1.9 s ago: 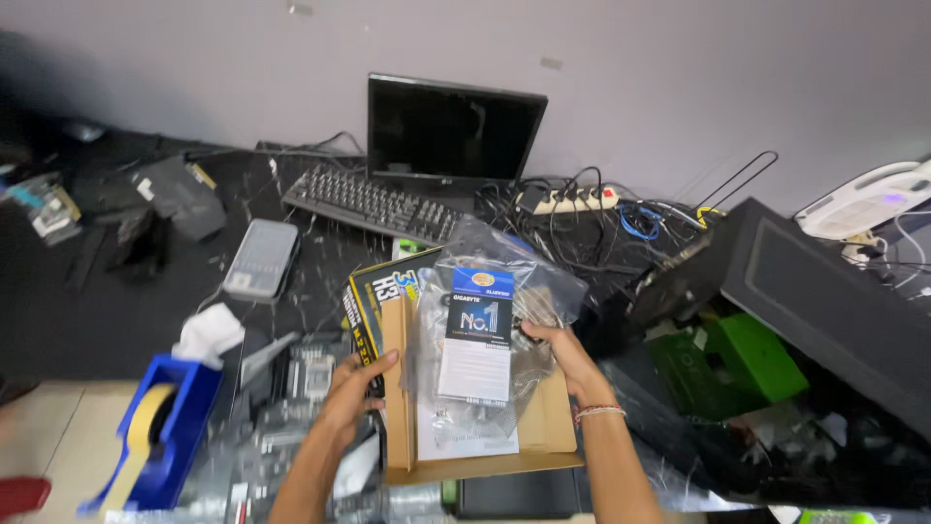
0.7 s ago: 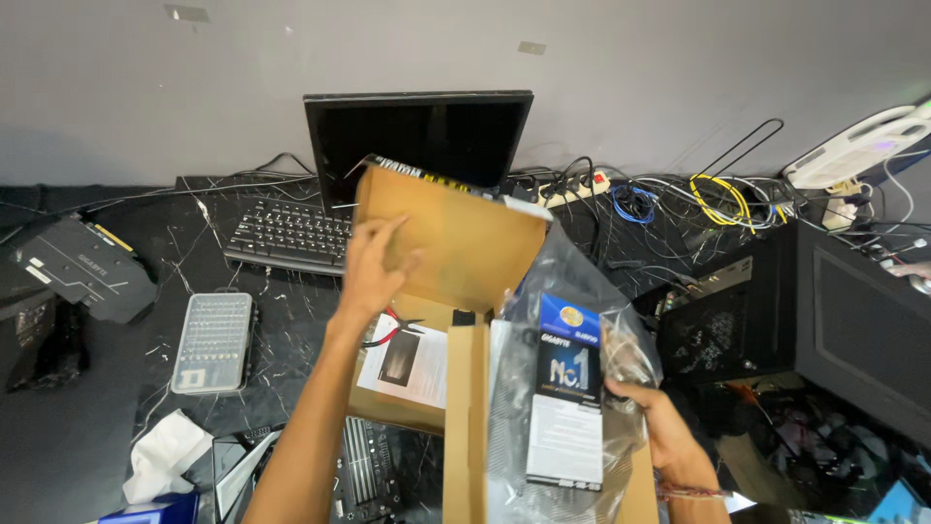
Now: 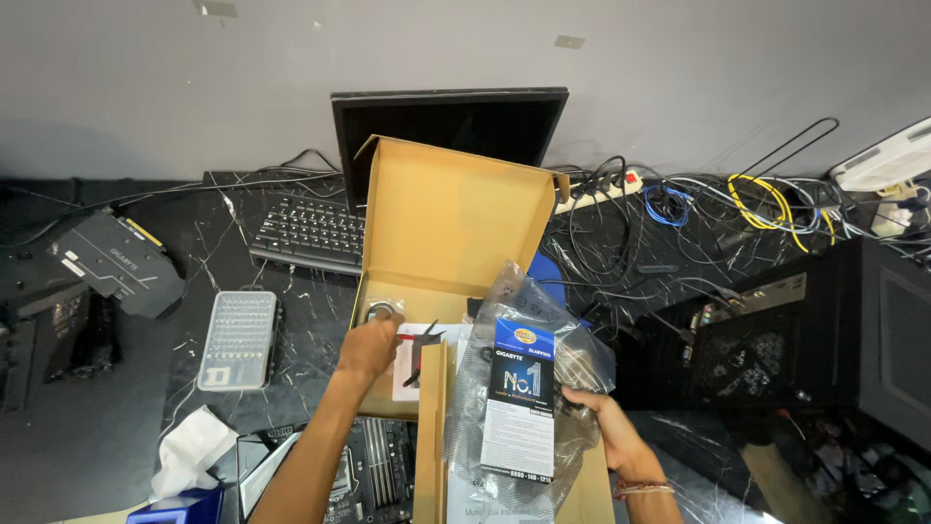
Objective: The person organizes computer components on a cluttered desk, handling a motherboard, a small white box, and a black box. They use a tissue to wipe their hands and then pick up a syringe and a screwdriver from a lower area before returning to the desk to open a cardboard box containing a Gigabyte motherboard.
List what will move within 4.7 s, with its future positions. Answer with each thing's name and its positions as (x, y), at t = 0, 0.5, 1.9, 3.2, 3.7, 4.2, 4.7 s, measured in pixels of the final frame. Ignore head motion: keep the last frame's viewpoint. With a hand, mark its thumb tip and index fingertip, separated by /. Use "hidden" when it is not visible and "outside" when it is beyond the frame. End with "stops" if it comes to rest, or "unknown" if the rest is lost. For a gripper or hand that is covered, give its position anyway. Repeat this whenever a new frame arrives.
Gigabyte motherboard box with hinged lid: (451, 277) (451, 277) (451, 277) (451, 277) (451, 277) (451, 277) (427, 281)
cardboard insert tray with white manual: (506, 451) (470, 461) (443, 448) (471, 495) (423, 446) (442, 448) (469, 445)
translucent Gigabyte anti-static bag: (527, 386) (482, 390) (444, 366) (497, 412) (540, 362) (524, 413) (558, 406)
blue, black and white No.1 leaflet: (519, 399) (480, 407) (438, 392) (498, 400) (549, 341) (517, 402) (547, 397)
red-handled pliers: (415, 349) (334, 364) (315, 363) stops
white sheet with black product picture: (422, 364) (422, 364) (422, 364) (422, 364) (422, 364) (422, 364) (403, 342)
left hand: (391, 337)/(398, 325) (316, 377)/(320, 370) (396, 410)/(374, 366) (448, 457)/(428, 423) (382, 409)/(364, 388) (382, 391)/(405, 395) (406, 381)/(381, 361)
right hand: (560, 392)/(547, 396) (518, 387)/(506, 392) (420, 422)/(487, 379) (505, 402)/(501, 409) (551, 348)/(548, 350) (519, 403)/(521, 410) (547, 393)/(556, 392)

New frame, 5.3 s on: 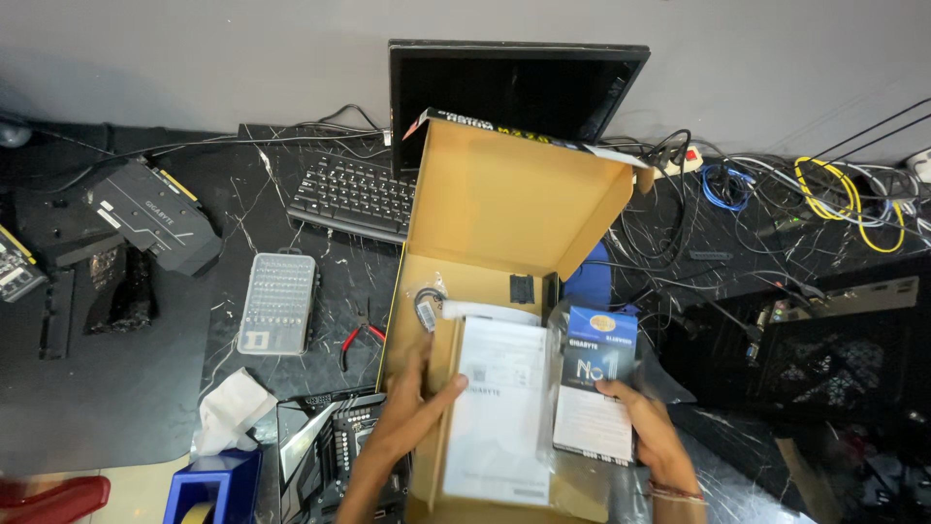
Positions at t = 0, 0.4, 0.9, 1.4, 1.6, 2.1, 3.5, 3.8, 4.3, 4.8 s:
cardboard insert tray with white manual: (509, 419) (475, 337) (485, 319) (523, 348) (534, 359) (533, 377) (486, 361) stops
translucent Gigabyte anti-static bag: (611, 400) (571, 352) (565, 345) (612, 359) (630, 371) (623, 380) (602, 378) (596, 381) (590, 384) (586, 380)
blue, black and white No.1 leaflet: (596, 384) (566, 325) (562, 329) (607, 339) (629, 350) (620, 361) (598, 359) (594, 361) stops
small clear bag of black SATA cables: (428, 307) (428, 307) (428, 307) (428, 307) (435, 318) (441, 322) (417, 326) (428, 337) (443, 338) (426, 345)
left hand: (464, 381)/(428, 332) (414, 342)/(388, 295) (430, 322)/(405, 278) (432, 351)/(441, 324) (442, 358)/(442, 333) (444, 352)/(423, 330) (408, 340)/(408, 310) (405, 350)/(424, 312) (427, 353)/(433, 326) (409, 344)/(407, 351)
right hand: (599, 387)/(604, 390) (550, 316)/(578, 326) (554, 336)/(588, 360) (597, 333)/(619, 334) (618, 346)/(632, 344) (618, 368)/(621, 358) (595, 365)/(596, 362) (591, 365)/(592, 360) (587, 369)/(586, 364) (586, 366)/(583, 358)

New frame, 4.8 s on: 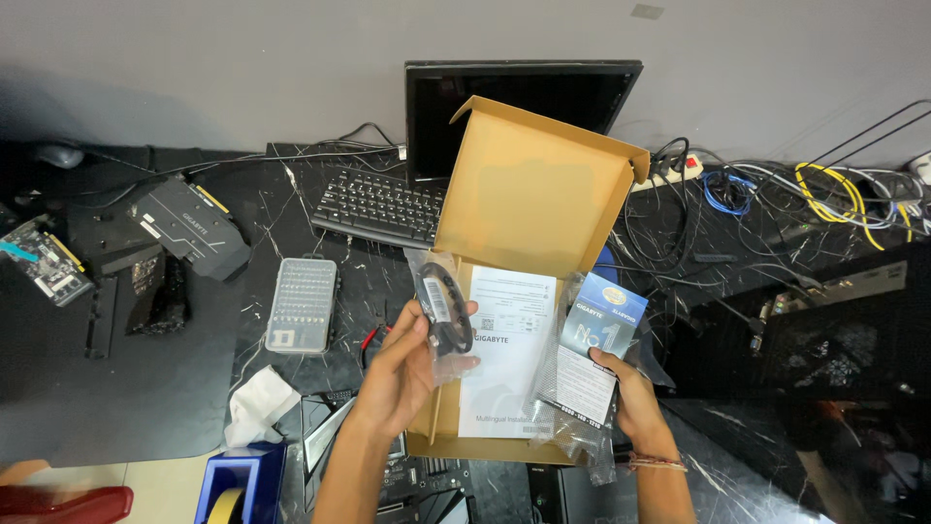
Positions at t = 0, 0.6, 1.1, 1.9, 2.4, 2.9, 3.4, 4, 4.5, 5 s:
cardboard insert tray with white manual: (500, 358) (500, 358) (500, 358) (500, 358) (500, 358) (500, 358) (500, 358) (512, 331) (498, 331) (502, 341)
translucent Gigabyte anti-static bag: (594, 368) (586, 361) (585, 357) (586, 360) (587, 360) (584, 347) (564, 346) (594, 346) (573, 346) (575, 348)
blue, black and white No.1 leaflet: (595, 349) (588, 342) (585, 339) (585, 341) (589, 341) (589, 326) (570, 327) (591, 328) (562, 335) (566, 337)
small clear bag of black SATA cables: (442, 311) (421, 313) (412, 313) (421, 321) (408, 326) (380, 329) (384, 280) stops
left hand: (427, 320)/(425, 328) (406, 319)/(422, 303) (400, 320)/(404, 319) (400, 331)/(424, 291) (385, 328)/(411, 300) (379, 367)/(380, 331) (412, 329)/(408, 306) (462, 341)/(460, 294) (453, 369)/(444, 312) (476, 382)/(453, 344)
right hand: (593, 354)/(590, 348) (587, 346)/(585, 343) (586, 343)/(581, 343) (586, 345)/(582, 346) (589, 345)/(587, 345) (589, 331)/(588, 326) (571, 331)/(574, 323) (591, 333)/(600, 327) (563, 343)/(580, 369) (568, 342)/(574, 364)

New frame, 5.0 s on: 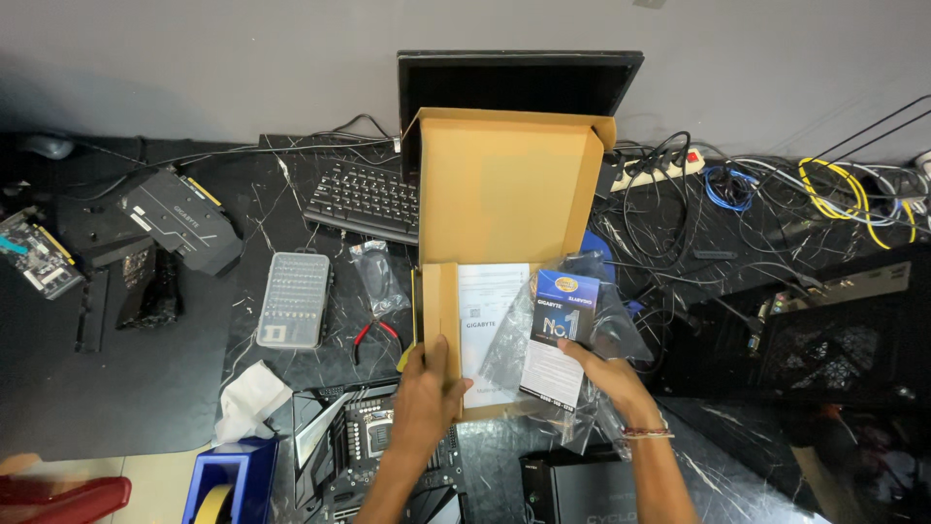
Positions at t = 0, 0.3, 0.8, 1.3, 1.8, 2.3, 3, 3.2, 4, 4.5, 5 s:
Gigabyte motherboard box with hinged lid: (498, 258) (502, 273) (498, 273) (514, 276) stops
translucent Gigabyte anti-static bag: (567, 349) (557, 369) (567, 354) (511, 321) (549, 300) (542, 308) (531, 301) (536, 293) (553, 350) (523, 353) (527, 388)
blue, black and white No.1 leaflet: (559, 338) (542, 352) (548, 350) (475, 341) (495, 346) (434, 341) (465, 333) (413, 349) (406, 429) (417, 426) (402, 431)
left hand: (467, 382)/(444, 343) (446, 380)/(425, 348) (423, 409)/(438, 348) (484, 373)/(475, 332) (487, 337)/(467, 313) (458, 340)/(451, 336) (442, 314)/(447, 310) (403, 316)/(419, 320) (464, 359)/(477, 324) (452, 350)/(457, 342) (462, 368)/(452, 361)
right hand: (559, 343)/(567, 364) (548, 357)/(552, 358) (557, 353)/(560, 347) (483, 353)/(494, 333) (557, 323)/(570, 313) (555, 312)/(545, 308) (562, 307)/(558, 312) (588, 297)/(583, 304) (585, 364)/(586, 365) (594, 380)/(567, 368) (580, 367)/(565, 349)

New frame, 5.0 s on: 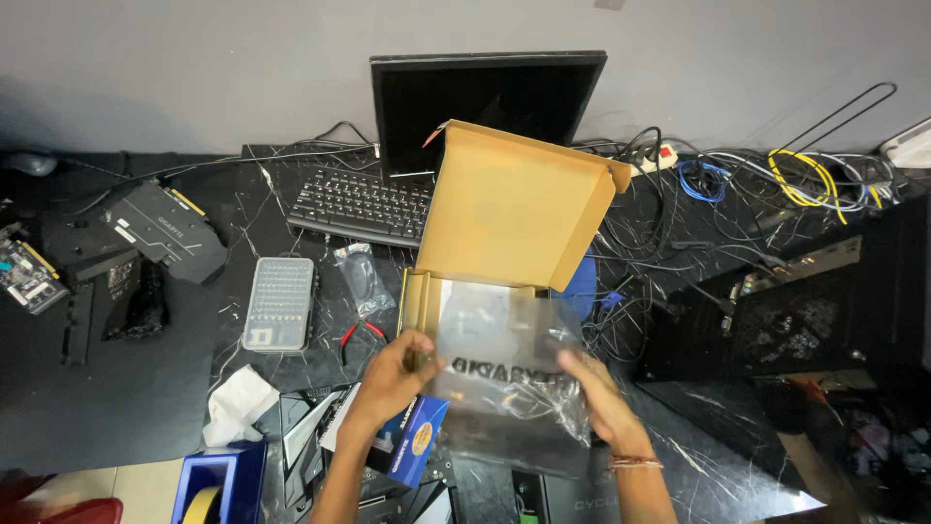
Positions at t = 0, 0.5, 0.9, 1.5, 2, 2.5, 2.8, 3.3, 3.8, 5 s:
translucent Gigabyte anti-static bag: (509, 378) (596, 407) (601, 400) (437, 436) (381, 485) (381, 484) (425, 413) (486, 390) (463, 343) (476, 345)
blue, black and white No.1 leaflet: (393, 432) (494, 375) (472, 335) (472, 317) (472, 317) (472, 317) (472, 317) (472, 317) hidden hidden
left hand: (444, 360)/(434, 355) (489, 313)/(488, 340) (480, 335)/(467, 321) (375, 437)/(358, 417) outside/(277, 504) (304, 508)/(296, 499) (356, 467)/(331, 427) (400, 382)/(410, 373) (435, 371)/(411, 351) (500, 390)/(462, 330)
right hand: (560, 356)/(547, 341) (648, 411)/(645, 394) (656, 417)/(651, 396) (494, 443)/(484, 412) (420, 489)/(438, 459) (421, 471)/(423, 470) (478, 413)/(472, 398) (557, 354)/(544, 346) (571, 299)/(548, 296) (491, 349)/(492, 309)

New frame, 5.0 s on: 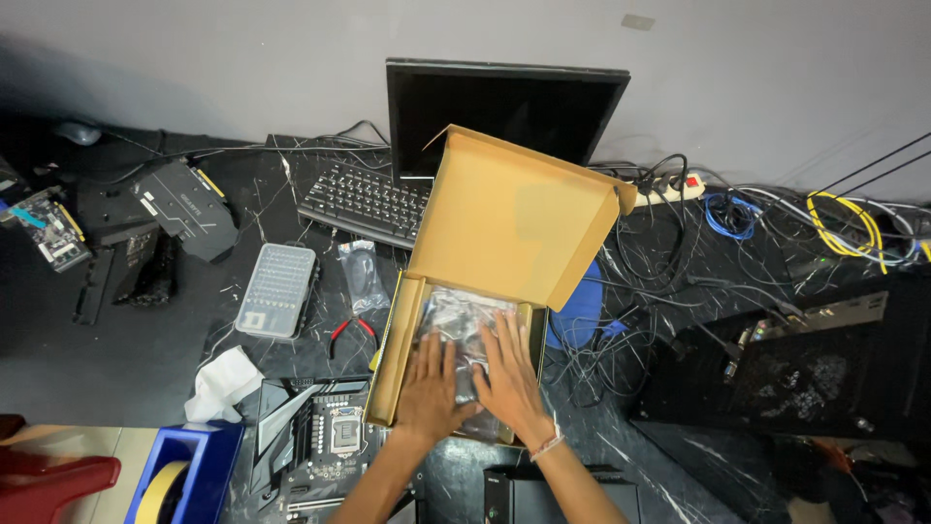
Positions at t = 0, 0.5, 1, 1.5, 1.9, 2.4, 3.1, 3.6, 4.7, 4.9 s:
black motherboard: (335, 456) (335, 456) (335, 456) (335, 456) (335, 456) (335, 456) (349, 476) (331, 509) (333, 476) (395, 450)
left hand: (482, 406)/(452, 340) (434, 426)/(452, 388) (421, 429)/(431, 420) (449, 417)/(445, 422) (457, 398)/(445, 422) (373, 445)/(379, 443) (292, 476)/(255, 476) outside (213, 486)/(192, 474) (324, 406)/(312, 387)
right hand: (477, 363)/(482, 322) (483, 375)/(492, 322) (453, 427)/(463, 414) (472, 398)/(483, 413) (475, 398)/(495, 421) (408, 460)/(418, 469) (394, 475)/(413, 490) (384, 517)/(404, 509) (419, 490)/(435, 492) (464, 492)/(500, 499)

